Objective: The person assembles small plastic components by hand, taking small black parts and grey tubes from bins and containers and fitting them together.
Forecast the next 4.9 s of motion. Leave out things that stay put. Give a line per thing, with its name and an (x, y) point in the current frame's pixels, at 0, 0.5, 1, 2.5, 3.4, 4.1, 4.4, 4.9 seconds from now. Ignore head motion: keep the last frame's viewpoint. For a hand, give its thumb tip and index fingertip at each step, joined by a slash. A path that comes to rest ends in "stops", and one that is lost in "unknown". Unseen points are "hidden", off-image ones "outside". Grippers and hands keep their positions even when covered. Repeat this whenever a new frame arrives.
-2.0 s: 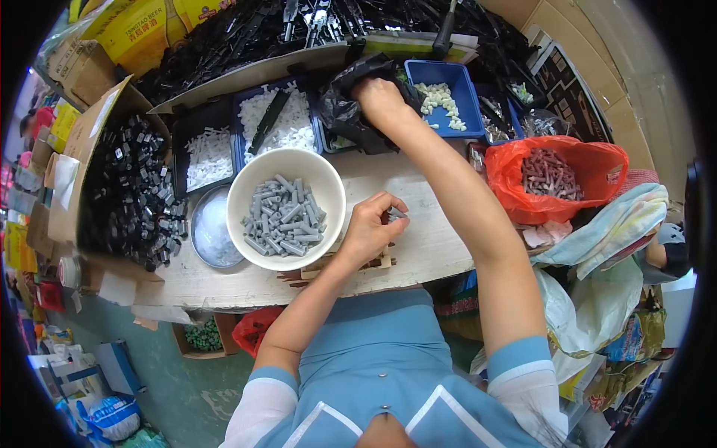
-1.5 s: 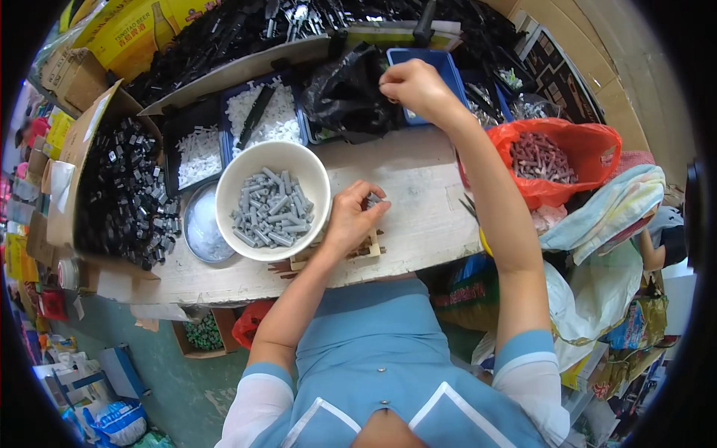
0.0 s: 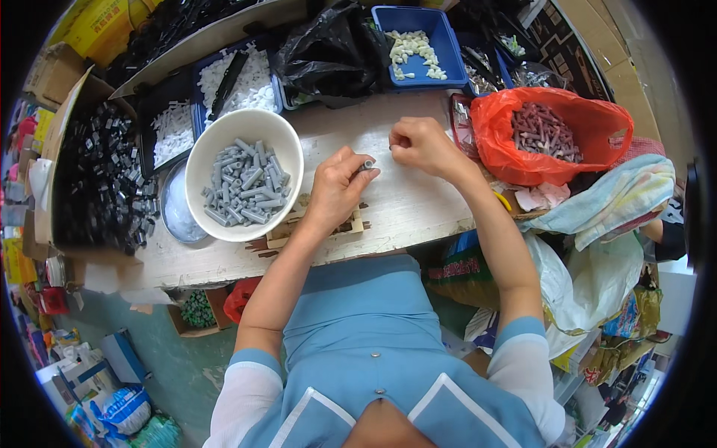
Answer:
left hand: (375, 172)/(372, 163) (377, 177)/(376, 169) (378, 175)/(375, 170) (382, 177)/(377, 168) (388, 190)/(381, 175) (255, 177)/(247, 173) (263, 167)/(251, 160) (261, 163)/(258, 156)
right hand: (400, 145)/(400, 143) (385, 172)/(385, 166) (413, 58)/(411, 52) (399, 160)/(390, 157) (404, 163)/(404, 158) (525, 133)/(528, 127) (444, 148)/(443, 143) (421, 154)/(420, 152)

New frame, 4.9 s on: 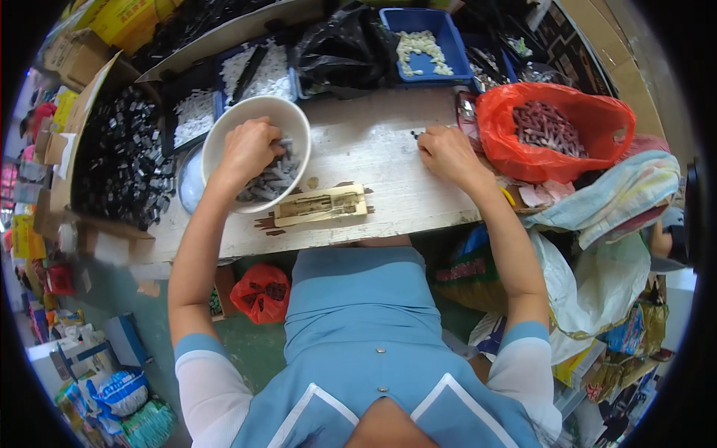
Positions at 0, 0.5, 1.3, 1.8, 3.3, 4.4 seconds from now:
grey plastic tube: hidden (370, 166) (392, 173) (394, 151) (375, 135) (382, 136)
small black ring: hidden (413, 154) (400, 151) (392, 150) (373, 134) hidden
left hand: (276, 148)/(274, 142) (369, 179)/(371, 161) (395, 182)/(396, 167) (395, 158)/(393, 151) (381, 141)/(379, 135) (388, 143)/(385, 136)
right hand: (428, 148)/(428, 147) (420, 158)/(422, 156) (404, 171)/(404, 166) (440, 66)/(440, 63) (416, 231)/(418, 219) (348, 213)/(351, 199)

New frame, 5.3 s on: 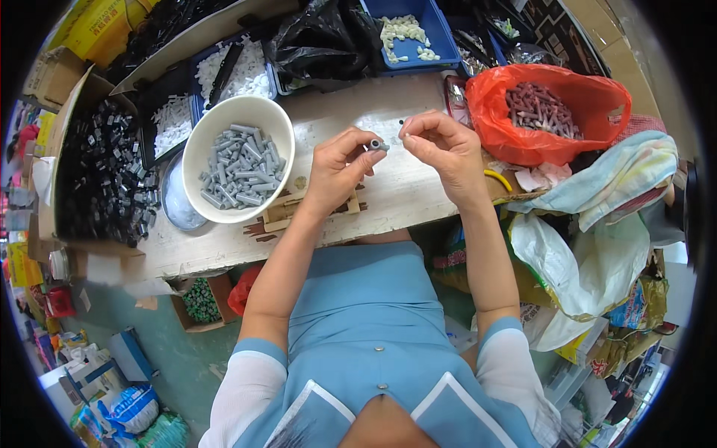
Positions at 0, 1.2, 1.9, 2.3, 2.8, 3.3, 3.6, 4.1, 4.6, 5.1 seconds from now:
small black ring: hidden hidden hidden hidden hidden hidden (417, 148) (389, 148) (388, 145) (386, 143)
small cream plastic cap: (404, 136) (372, 147) hidden hidden hidden hidden hidden hidden hidden hidden
left hand: (380, 155)/(381, 145) (379, 160)/(373, 154) (246, 158)/(257, 148) (248, 143)/(250, 127) (389, 147)/(388, 136) (389, 147)/(386, 139) (394, 152)/(389, 143) stops
right hand: (408, 142)/(406, 134) (378, 146)/(384, 146) (579, 103)/(579, 97) (456, 138)/(455, 133) (435, 142)/(433, 141) (435, 146)/(436, 147) (425, 148)/(427, 147) (399, 151)/(402, 148) (408, 144)/(399, 134) (439, 51)/(435, 50)

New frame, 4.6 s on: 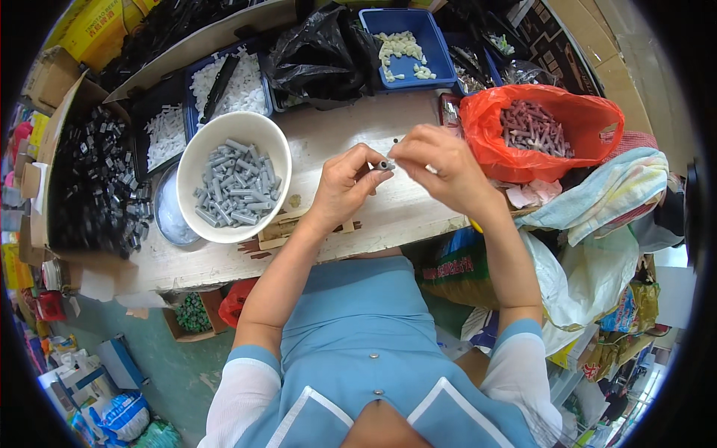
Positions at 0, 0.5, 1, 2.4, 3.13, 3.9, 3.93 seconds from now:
grey plastic tube: hidden hidden hidden hidden hidden (284, 137) (303, 142)
left hand: (389, 174)/(383, 168) (389, 173)/(384, 167) (387, 173)/(384, 165) (384, 175)/(378, 167) (247, 147)/(252, 142) (273, 145)/(278, 127) (294, 153)/(299, 134)
right hand: (404, 165)/(396, 155) (435, 69)/(431, 67) (416, 60)/(412, 53) (386, 162)/(391, 159) (574, 132)/(573, 124) (421, 150)/(421, 146) (421, 150)/(419, 146)

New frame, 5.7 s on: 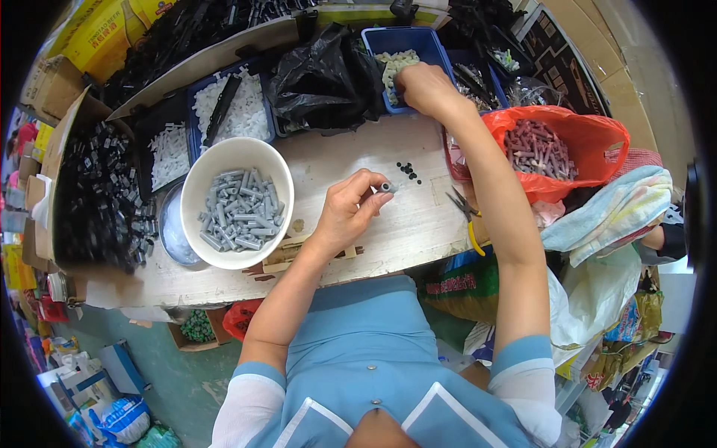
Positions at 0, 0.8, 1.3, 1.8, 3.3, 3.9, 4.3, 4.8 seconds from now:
grey plastic tube: (387, 188) (384, 185) (380, 190) (411, 192) hidden hidden hidden hidden
left hand: (390, 195)/(386, 188) (389, 196)/(384, 183) (386, 196)/(381, 189) (391, 212)/(386, 198) (388, 193)/(385, 178) (387, 194)/(385, 187) (389, 202)/(388, 191) (383, 200)/(379, 192)
right hand: (411, 89)/(406, 87) (395, 180)/(396, 173) (386, 183)/(393, 183) (432, 173)/(435, 180) (428, 176)/(425, 175) (420, 179)/(418, 176) (404, 188)/(408, 185) (392, 197)/(385, 189)

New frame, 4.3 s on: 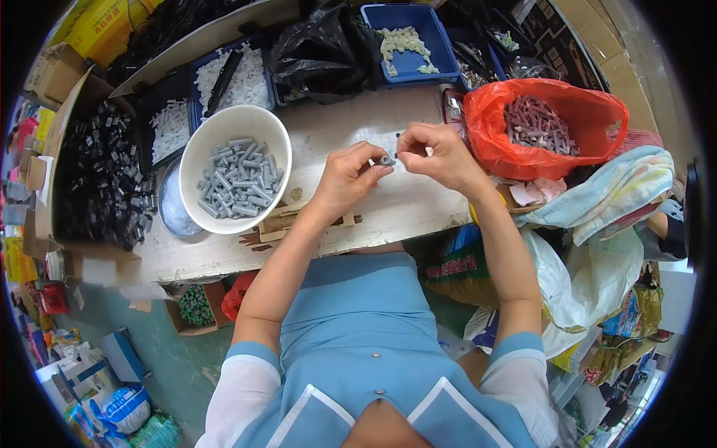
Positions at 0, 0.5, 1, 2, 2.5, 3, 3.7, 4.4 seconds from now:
small black ring: (397, 156) (389, 156) (381, 157) (379, 154) (379, 156) (380, 155) (382, 156) hidden
small cream plastic cap: hidden hidden hidden hidden hidden (402, 143) (393, 144) (386, 152)
right hand: (404, 157)/(407, 155) (391, 165)/(384, 157) (428, 62)/(423, 61) (416, 62)/(413, 58) (408, 60)/(403, 56) (403, 133)/(398, 136) (403, 147)/(397, 141) (395, 151)/(395, 146)

